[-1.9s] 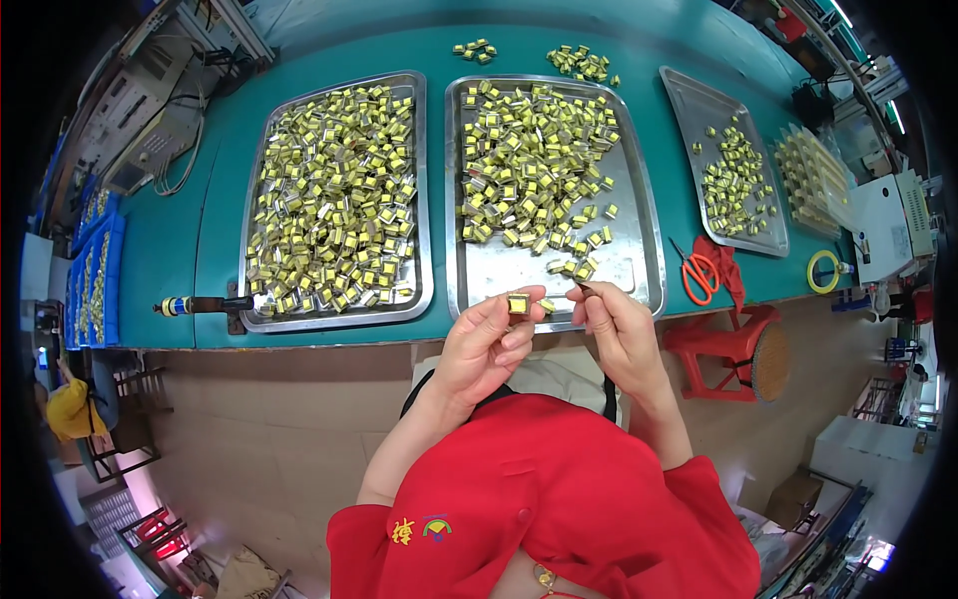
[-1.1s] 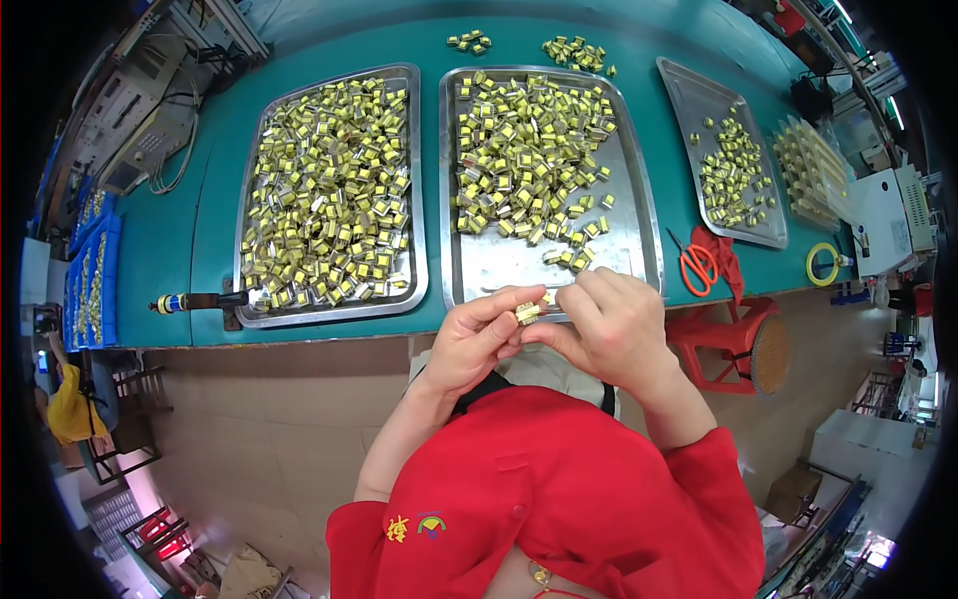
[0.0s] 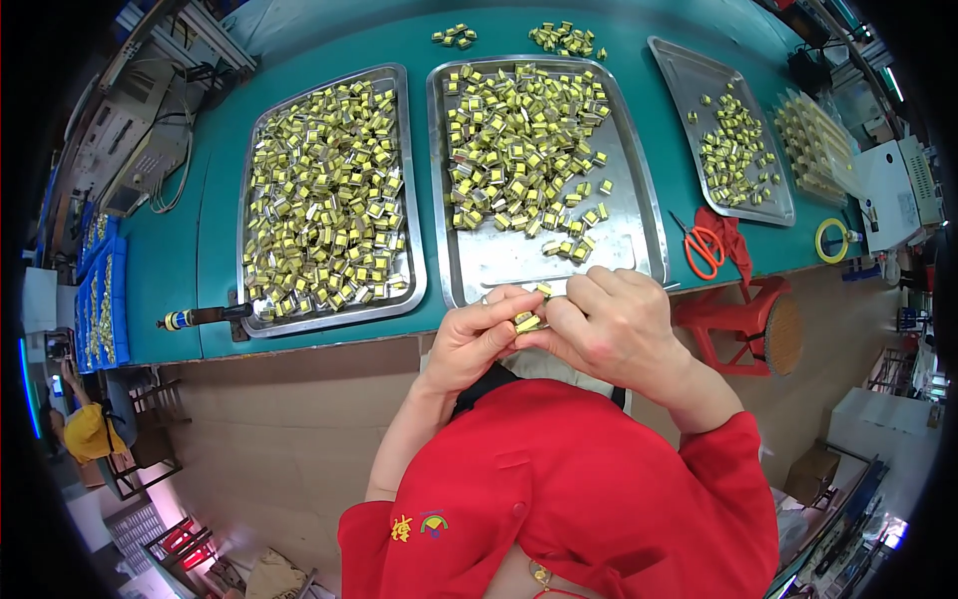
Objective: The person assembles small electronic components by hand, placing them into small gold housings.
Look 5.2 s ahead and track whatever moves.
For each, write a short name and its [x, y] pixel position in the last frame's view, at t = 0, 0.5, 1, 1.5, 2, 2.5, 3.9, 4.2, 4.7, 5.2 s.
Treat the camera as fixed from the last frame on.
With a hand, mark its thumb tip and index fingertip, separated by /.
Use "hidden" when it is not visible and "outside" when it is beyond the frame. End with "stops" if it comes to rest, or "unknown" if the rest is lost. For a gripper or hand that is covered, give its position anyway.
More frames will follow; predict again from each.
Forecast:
dark metal tweezers: hidden hidden [565, 280] [556, 297] [557, 298] [555, 305] [599, 269] [583, 283] [582, 290] [576, 291]
small yellow transformer component: [527, 322] [528, 323] [520, 297] [524, 300] [527, 304] [529, 305] [500, 284] [507, 293] [500, 305] [497, 305]
left hand: [510, 327]/[534, 299] [512, 328]/[537, 299] [493, 292]/[530, 280] [502, 297]/[530, 282] [509, 302]/[534, 287] [511, 302]/[535, 286] [487, 286]/[500, 263] [500, 293]/[512, 272] [526, 306]/[529, 279] [526, 310]/[521, 285]
right hand: [533, 338]/[573, 319] [534, 340]/[575, 321] [567, 290]/[571, 281] [564, 303]/[565, 296] [571, 304]/[572, 294] [571, 308]/[569, 299] [569, 277]/[557, 264] [557, 287]/[541, 277] [547, 313]/[538, 280] [544, 313]/[531, 282]

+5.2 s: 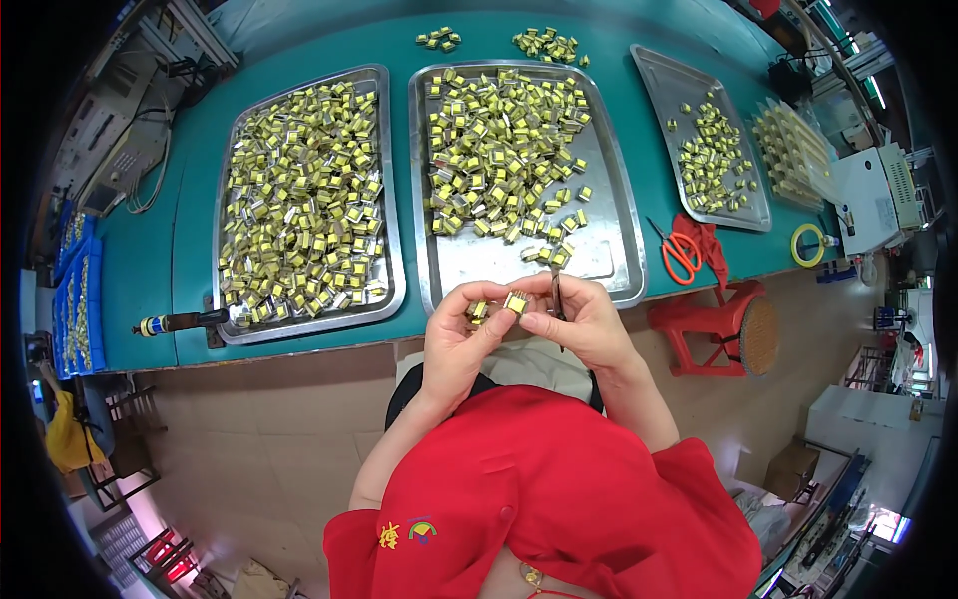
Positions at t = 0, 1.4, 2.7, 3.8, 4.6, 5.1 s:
dark metal tweezers: [557, 297] [551, 294] [557, 350] [534, 352] [538, 364] [559, 342]
small yellow transformer component: [477, 311] [478, 312] [484, 364] [476, 365] stops
small yellow transformer component: [515, 302] [512, 298] [521, 359] [516, 351] stops
left hand: [507, 316]/[501, 291] [509, 312]/[495, 291] [518, 373]/[506, 357] [516, 367]/[511, 339] stops
right hand: [525, 319]/[512, 288] [524, 310]/[505, 284] [531, 368]/[517, 349] [545, 361]/[535, 334] [537, 367]/[527, 349] [528, 361]/[521, 333]

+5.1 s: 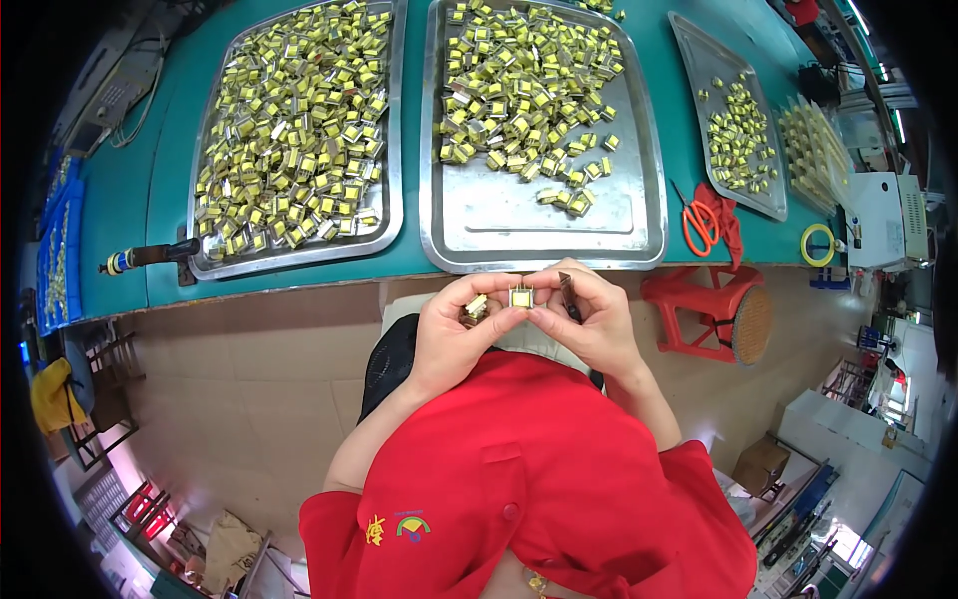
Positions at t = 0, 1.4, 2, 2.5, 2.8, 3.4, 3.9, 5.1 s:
dark metal tweezers: [569, 297] [568, 291] [553, 285] [574, 260] [604, 256] [580, 203] [610, 240] [594, 271]
small yellow transformer component: [521, 298] [513, 296] [499, 287] hidden hidden hidden hidden hidden
small yellow transformer component: [578, 205] [578, 205] [578, 205] [578, 205] [577, 207] [576, 209] [572, 239] [550, 288]
left hand: [519, 314]/[518, 282] [512, 314]/[521, 280] [502, 302]/[510, 270] [239, 206]/[221, 190] [253, 205]/[230, 176] [471, 266]/[483, 255] [529, 262]/[538, 227] [532, 298]/[539, 266]
right hand: [532, 315]/[528, 282] [528, 304]/[536, 281] [521, 295]/[530, 284] [540, 279]/[549, 269] [570, 260]/[578, 255] [574, 223]/[588, 198] [571, 255]/[579, 221] [548, 308]/[555, 272]

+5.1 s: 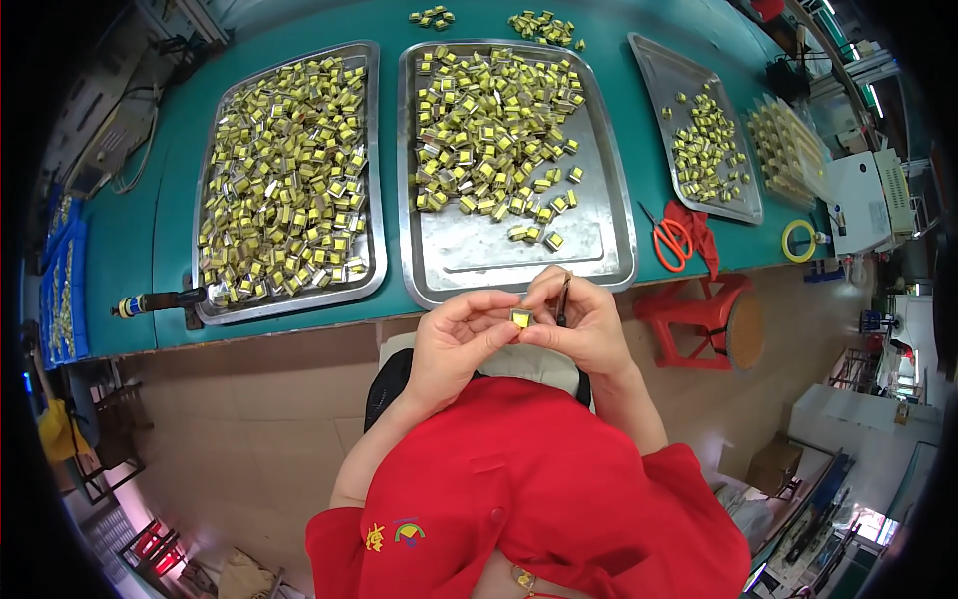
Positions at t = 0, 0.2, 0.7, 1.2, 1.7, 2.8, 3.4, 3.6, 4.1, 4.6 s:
dark metal tweezers: [563, 299] [561, 298] [554, 303] [571, 298] [576, 244] [568, 310] [548, 234] [564, 247] [582, 290] [566, 300]
small yellow transformer component: [521, 319] [516, 313] [507, 306] [501, 299] [492, 294] [476, 317] [467, 314] [464, 313] [474, 320] [474, 317]
small yellow transformer component: [554, 240] [554, 240] [554, 240] [554, 240] [557, 244] [514, 300] [496, 301] [495, 301] [505, 305] [485, 308]
small yellow transformer component: [531, 234] [531, 234] [531, 234] [531, 234] [531, 234] [531, 234] [535, 233] [556, 249] [541, 287] [521, 307]
left hand: [508, 329]/[513, 299] [505, 325]/[506, 295] [489, 304]/[503, 284] [500, 314]/[502, 284] [498, 310]/[497, 276] [502, 311]/[513, 288] [483, 304]/[503, 277] [490, 316]/[504, 280] [499, 318]/[513, 284] [502, 314]/[509, 294]
right hand: [523, 337]/[527, 304] [522, 335]/[525, 298] [510, 322]/[516, 290] [532, 304]/[538, 271] [553, 260]/[562, 234] [522, 318]/[524, 288] [541, 245]/[547, 228] [558, 257]/[561, 236] [538, 303]/[547, 267] [520, 327]/[524, 293]

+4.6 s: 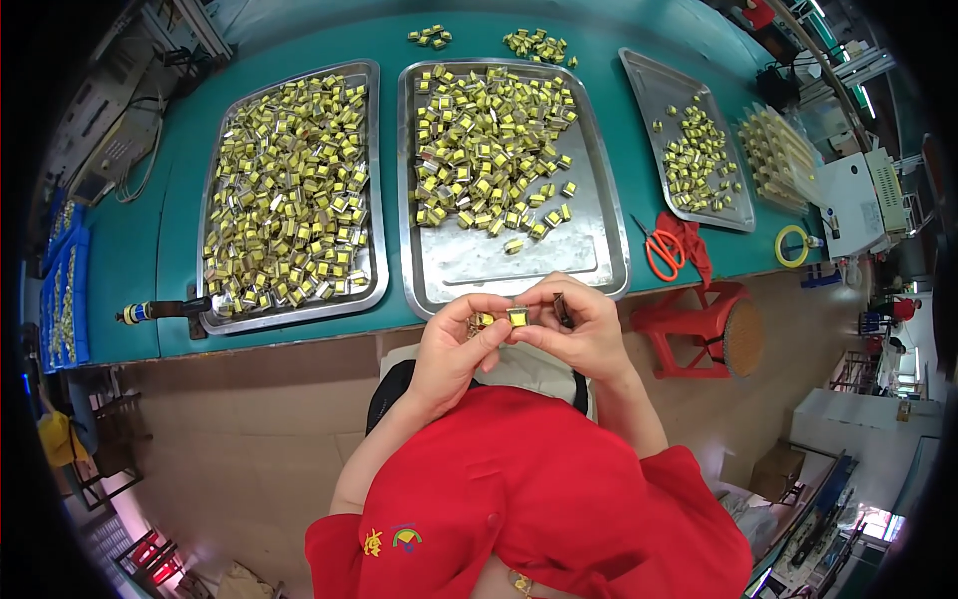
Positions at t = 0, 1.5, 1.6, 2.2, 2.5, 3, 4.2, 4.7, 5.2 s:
dark metal tweezers: [561, 310] [528, 249] [535, 252] [564, 308] [566, 309] [559, 321] [559, 323] [561, 312] [568, 294]
small yellow transformer component: [473, 326] [469, 346] [460, 347] [467, 332] [466, 331] hidden hidden hidden hidden
small yellow transformer component: [484, 319] hidden [467, 333] [475, 326] [473, 325] hidden hidden hidden hidden
small yellow transformer component: [518, 317] [487, 310] [479, 311] [485, 318] [484, 318] hidden hidden hidden hidden
small yellow transformer component: [513, 246] [517, 249] [521, 253] [519, 313] [516, 313] [506, 311] [507, 321] [498, 296] hidden
left hand: [500, 325]/[506, 306] [477, 312]/[495, 294] [466, 308]/[490, 298] [511, 332]/[505, 298] [509, 332]/[504, 299] [501, 321]/[508, 296] [502, 329]/[515, 305] [489, 305]/[499, 280] [225, 167]/[214, 160]
right hand: [517, 337]/[521, 304] [521, 262]/[525, 237] [526, 261]/[529, 239] [525, 328]/[519, 297] [525, 330]/[519, 295] [518, 328]/[516, 295] [521, 333]/[522, 302] [533, 315]/[532, 294] [540, 303]/[540, 286]

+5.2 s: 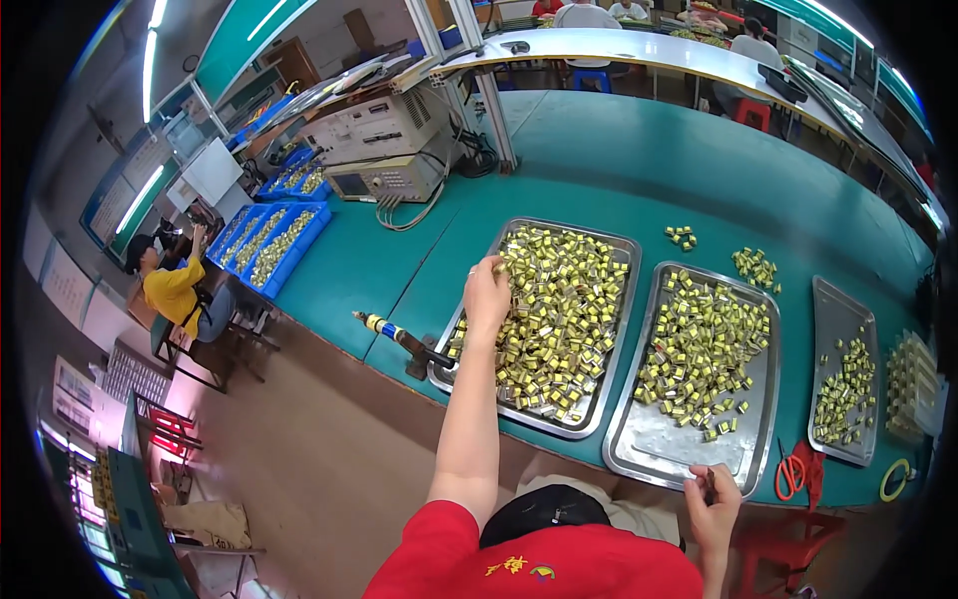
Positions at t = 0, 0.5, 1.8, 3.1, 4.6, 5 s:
dark metal tweezers: [709, 487] [754, 455] [702, 495] [733, 471] [700, 495] [689, 501]
small yellow transformer component: hidden hidden [669, 485] [659, 477] [640, 484] hidden
small yellow transformer component: hidden hidden [716, 440] [716, 440] [667, 480] [664, 480]
left hand: [505, 270]/[496, 258] [512, 287]/[504, 271] [657, 494]/[669, 472] [656, 488]/[670, 467] [659, 490]/[666, 470] [655, 479]/[674, 471]
right hand: [688, 486]/[694, 474] [749, 461]/[751, 446] [673, 497]/[682, 474] [705, 469]/[719, 445] [667, 497]/[678, 476] [659, 494]/[671, 472]

